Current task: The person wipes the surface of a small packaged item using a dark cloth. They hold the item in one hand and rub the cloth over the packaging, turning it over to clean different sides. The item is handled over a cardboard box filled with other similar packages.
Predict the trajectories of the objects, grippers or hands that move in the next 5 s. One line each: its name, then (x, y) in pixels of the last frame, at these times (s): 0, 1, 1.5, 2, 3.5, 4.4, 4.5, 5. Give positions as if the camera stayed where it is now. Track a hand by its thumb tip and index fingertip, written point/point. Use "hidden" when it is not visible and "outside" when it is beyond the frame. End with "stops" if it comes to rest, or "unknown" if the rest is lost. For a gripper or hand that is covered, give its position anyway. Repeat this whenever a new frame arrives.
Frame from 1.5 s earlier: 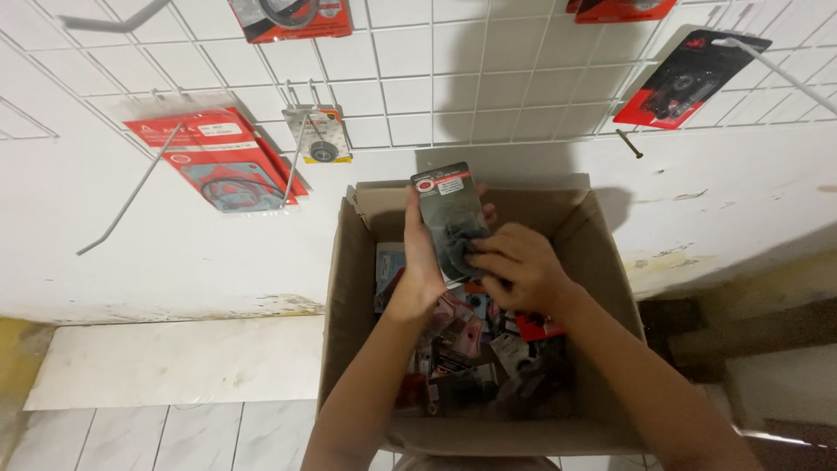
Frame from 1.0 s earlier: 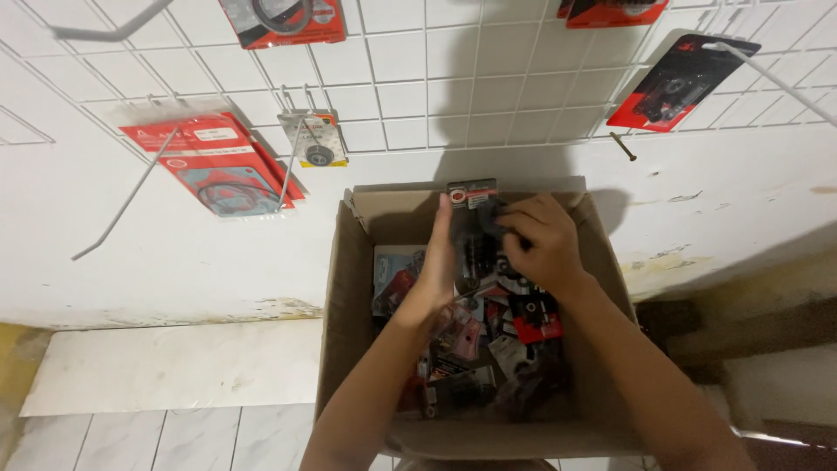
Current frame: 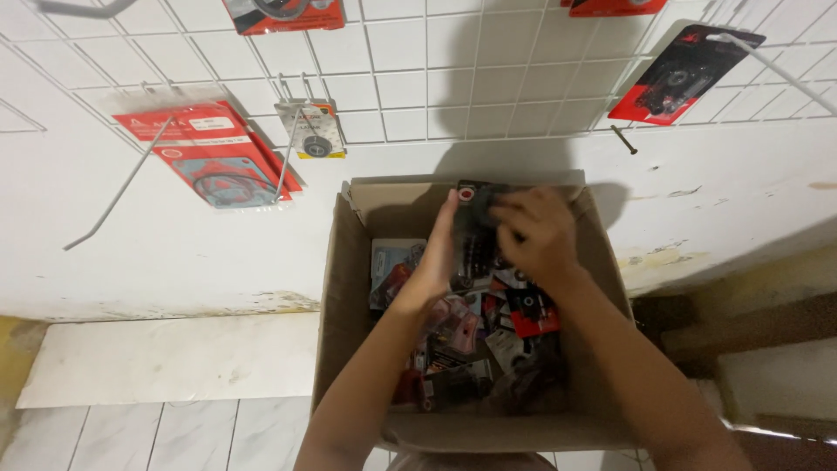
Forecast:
small blister pack with white card back: (473, 235) (475, 241) (466, 225) (452, 221) (479, 239) (470, 234) (477, 235) (479, 241)
dark grey cloth: (489, 209) (484, 209) (471, 234) (459, 248) (478, 225) (508, 202) (502, 205) (486, 218)
left hand: (458, 182)/(454, 187) (460, 192)/(462, 193) (453, 181)/(456, 189) (423, 175)/(467, 181) (444, 196)/(465, 205) (446, 178)/(442, 191) (456, 184)/(453, 193) (475, 179)/(471, 184)
right hand: (506, 213)/(495, 212) (499, 214)/(487, 213) (477, 250)/(477, 254) (460, 261)/(456, 263) (488, 236)/(478, 234) (520, 207)/(509, 203) (511, 211)/(501, 207) (501, 217)/(483, 215)

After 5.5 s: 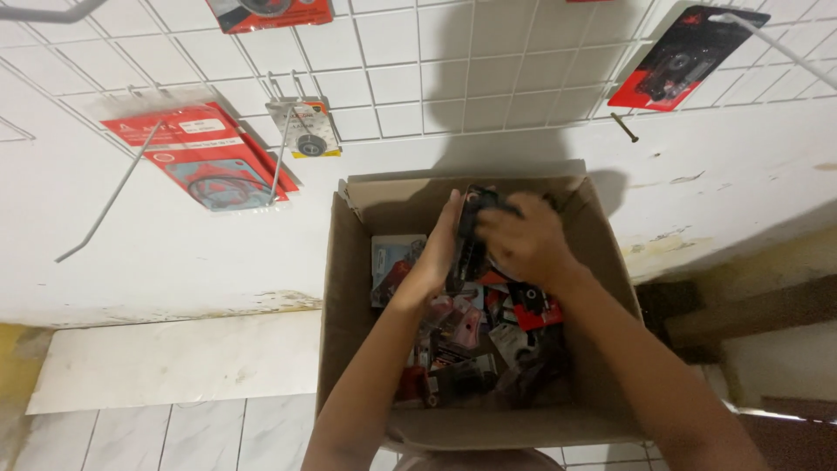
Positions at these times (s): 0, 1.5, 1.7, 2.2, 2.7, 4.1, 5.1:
small blister pack with white card back: (471, 239) (456, 220) (472, 232) (462, 227) (473, 180) (485, 205) (479, 220)
dark grey cloth: (484, 212) (453, 254) (483, 201) (481, 227) (525, 193) (473, 230) (492, 199)
left hand: (467, 179)/(472, 182) (417, 178)/(471, 180) (438, 182)/(448, 196) (446, 183)/(452, 164) (458, 172)/(452, 155) (454, 180)/(480, 206) (474, 166)/(473, 194)
right hand: (487, 221)/(483, 227) (456, 269)/(444, 266) (494, 211)/(483, 191) (456, 255)/(477, 196) (488, 195)/(513, 157) (482, 243)/(469, 234) (507, 211)/(487, 202)

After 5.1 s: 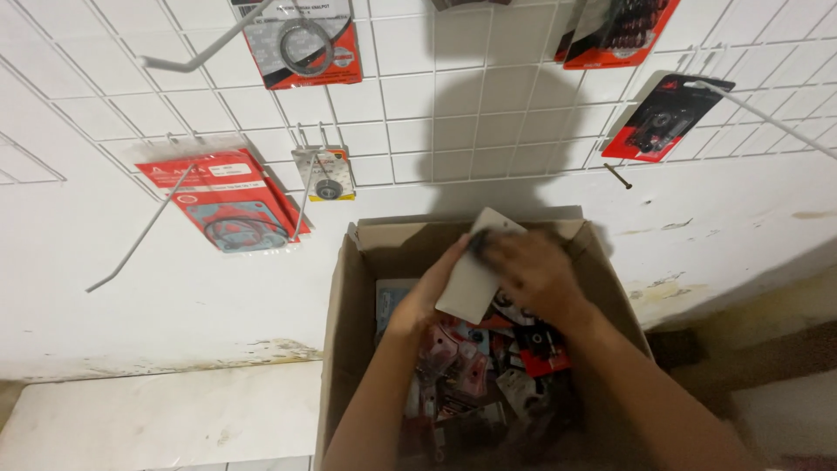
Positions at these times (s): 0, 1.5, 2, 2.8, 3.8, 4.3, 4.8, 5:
small blister pack with white card back: (476, 267) (467, 261) (458, 249) (433, 236) (469, 247) (480, 261) (485, 276) (486, 262)
dark grey cloth: (488, 247) (509, 237) (467, 288) (469, 278) (460, 283) (478, 254) (507, 233) (470, 281)
left hand: (472, 217)/(469, 244) (447, 228)/(470, 243) (425, 221)/(459, 233) (386, 234)/(429, 217) (422, 227)/(462, 230) (452, 228)/(481, 240) (477, 240)/(490, 256) (475, 223)/(485, 253)
right hand: (501, 258)/(483, 250) (513, 253)/(506, 238) (477, 299)/(464, 294) (473, 295)/(468, 281) (465, 301)/(452, 289) (487, 269)/(477, 259) (519, 244)/(504, 234) (478, 293)/(470, 285)

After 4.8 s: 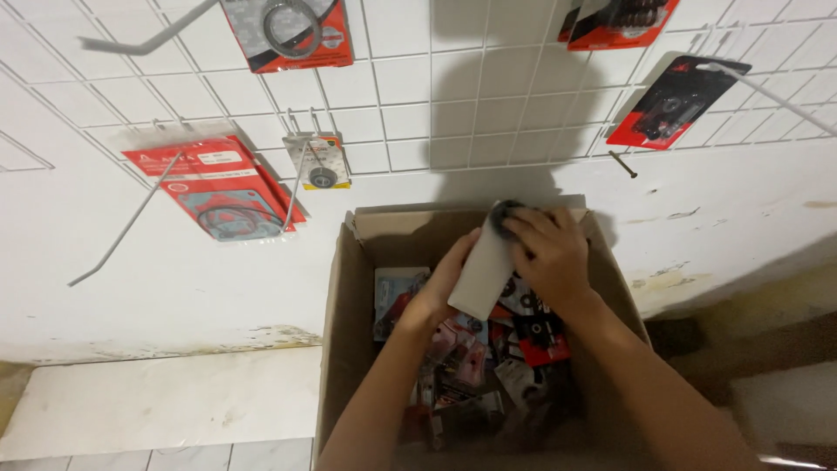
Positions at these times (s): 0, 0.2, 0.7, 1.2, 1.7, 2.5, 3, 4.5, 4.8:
small blister pack with white card back: (485, 263) (486, 249) (480, 245) (475, 260) (477, 261) (452, 237) (462, 246) (467, 248) (476, 248)
dark grey cloth: (507, 220) (469, 269) (460, 281) (514, 216) (498, 231) (473, 272) (465, 270) (445, 292) (457, 280)
left hand: (477, 227)/(491, 242) (474, 210)/(485, 239) (463, 212)/(475, 228) (464, 226)/(476, 244) (463, 224)/(480, 244) (419, 216)/(453, 215) (432, 224)/(463, 227) (455, 228)/(473, 235) (468, 250)/(478, 241)
right hand: (520, 231)/(504, 221) (477, 282)/(469, 274) (469, 293)/(453, 290) (525, 228)/(511, 213) (509, 240)/(495, 232) (486, 280)/(480, 277) (475, 282)/(470, 273) (456, 304)/(435, 296) (467, 293)/(447, 283)

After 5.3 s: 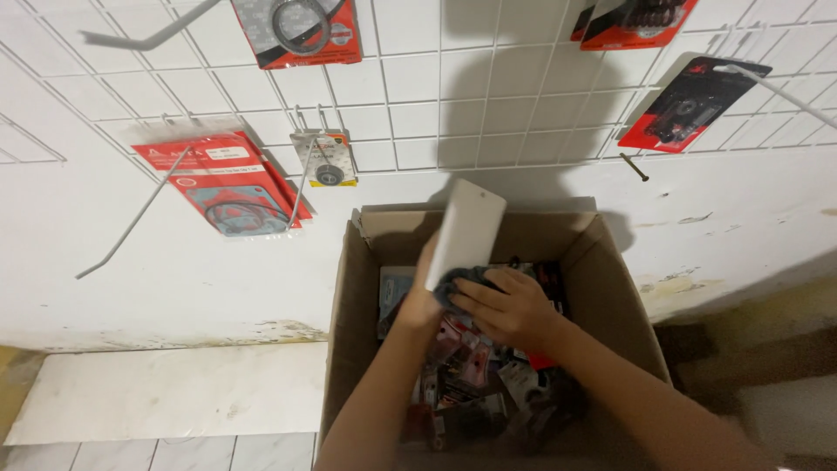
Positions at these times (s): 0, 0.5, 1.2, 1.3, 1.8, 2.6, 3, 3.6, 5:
small blister pack with white card back: (464, 239) (452, 236) (462, 254) (470, 256) (479, 268) (488, 268) (482, 266) (471, 262) (471, 265)
dark grey cloth: (462, 287) (461, 280) (500, 232) (484, 250) (513, 229) (490, 243) (493, 242) (491, 239) (498, 253)
left hand: (470, 255)/(481, 248) (436, 299)/(448, 291) (431, 307)/(445, 301) (433, 306)/(446, 299) (431, 300)/(445, 294) (428, 296)/(443, 291) (460, 261)/(476, 259) (479, 249)/(496, 252) (461, 249)/(487, 253)
right hand: (464, 301)/(448, 294) (473, 294)/(463, 287) (505, 248)/(499, 230) (485, 263)/(476, 252) (516, 239)/(510, 223) (496, 255)/(487, 248) (502, 250)/(486, 244) (498, 250)/(491, 247) (499, 254)/(488, 230)

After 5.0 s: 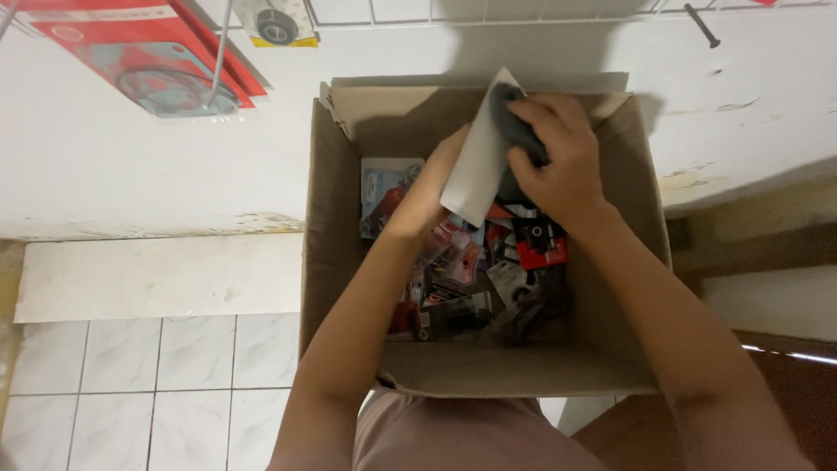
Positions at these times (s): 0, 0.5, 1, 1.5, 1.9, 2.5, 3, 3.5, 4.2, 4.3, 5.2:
small blister pack with white card back: (481, 149) (465, 135) (488, 137) (480, 138) (492, 149) (491, 140) (486, 134) (463, 126) (432, 115) (424, 116) (478, 155)
dark grey cloth: (518, 133) (554, 133) (596, 206) (522, 171) (520, 170) (530, 160) (478, 188) (485, 144) (461, 197) (481, 175) (551, 101)
left hand: (471, 127)/(501, 134) (458, 132)/(461, 107) (462, 106)/(489, 108) (459, 112)/(482, 102) (484, 124)/(504, 113) (468, 122)/(488, 105) (472, 155)/(467, 120) (457, 123)/(470, 121) (416, 92)/(421, 75) (419, 102)/(425, 86) (472, 136)/(479, 115)
right hand: (519, 134)/(509, 101) (575, 122)/(568, 76) (623, 199)/(592, 170) (510, 132)/(515, 113) (514, 127)/(515, 122) (529, 127)/(528, 127) (463, 180)/(475, 156) (511, 145)/(494, 138) (492, 186)/(466, 190) (501, 166)/(478, 163) (577, 79)/(575, 76)

